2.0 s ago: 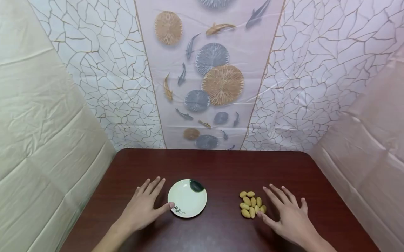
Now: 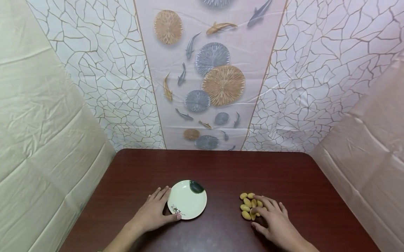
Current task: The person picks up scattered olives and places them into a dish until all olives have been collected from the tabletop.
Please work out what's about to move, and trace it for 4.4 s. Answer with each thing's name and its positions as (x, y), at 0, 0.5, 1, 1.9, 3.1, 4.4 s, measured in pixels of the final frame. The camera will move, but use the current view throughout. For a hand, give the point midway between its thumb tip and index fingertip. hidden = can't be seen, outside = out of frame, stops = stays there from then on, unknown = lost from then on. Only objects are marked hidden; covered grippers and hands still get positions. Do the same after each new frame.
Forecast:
yellow-green olive: (253, 216) (253, 216) (253, 216) (253, 215) (255, 210) (219, 199)
right hand: (255, 219) (254, 218) (254, 217) (253, 216) (256, 211) (223, 199)

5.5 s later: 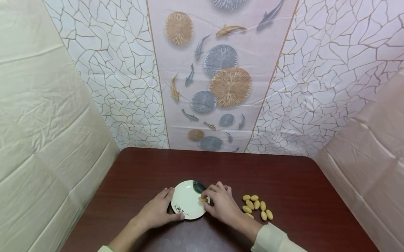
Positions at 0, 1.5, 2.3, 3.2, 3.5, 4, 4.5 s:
yellow-green olive: (203, 200) (194, 204) stops
right hand: (207, 200) (198, 202) (211, 204) (227, 209) (234, 209) (243, 212) (248, 217)

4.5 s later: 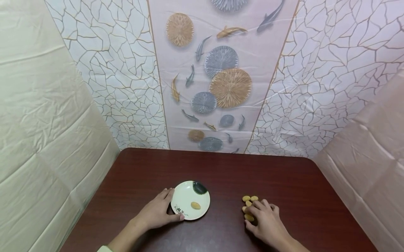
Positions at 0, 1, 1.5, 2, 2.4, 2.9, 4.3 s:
yellow-green olive: (249, 218) (247, 215) (241, 212) (230, 210) (223, 207) (216, 206) (201, 199)
right hand: (248, 218) (247, 214) (241, 211) (231, 209) (224, 208) (216, 206) (202, 199)

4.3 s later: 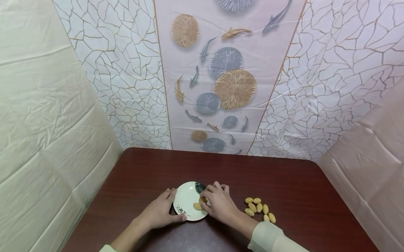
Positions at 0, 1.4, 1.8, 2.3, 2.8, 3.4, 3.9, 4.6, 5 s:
right hand: (205, 200) (207, 199) (217, 202) (230, 204) (238, 205) (245, 207) (249, 211) stops

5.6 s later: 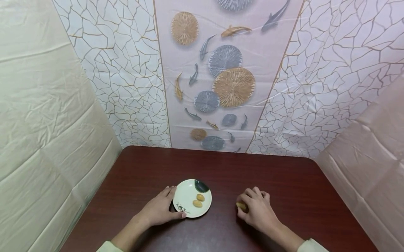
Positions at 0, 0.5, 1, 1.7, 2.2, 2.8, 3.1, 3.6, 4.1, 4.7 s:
yellow-green olive: (242, 206) (230, 203) (218, 202) (207, 201) (206, 195) (206, 192) (205, 192) (202, 191) stops
right hand: (242, 205) (232, 202) (219, 202) (209, 201) (207, 194) (207, 191) (206, 191) (206, 190) (211, 192) (225, 198)

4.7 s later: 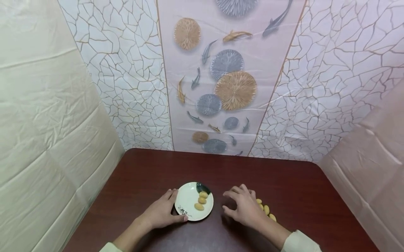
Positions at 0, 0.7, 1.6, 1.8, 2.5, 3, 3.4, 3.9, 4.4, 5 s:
yellow-green olive: (254, 208) (254, 208) (254, 208) (254, 208) (255, 208) (256, 208) (250, 205) (236, 202) (223, 202) (211, 202)
right hand: (226, 201) (243, 206) (253, 208) (255, 208) (256, 208) (256, 208) (250, 205) (237, 203) (225, 202) (213, 202)

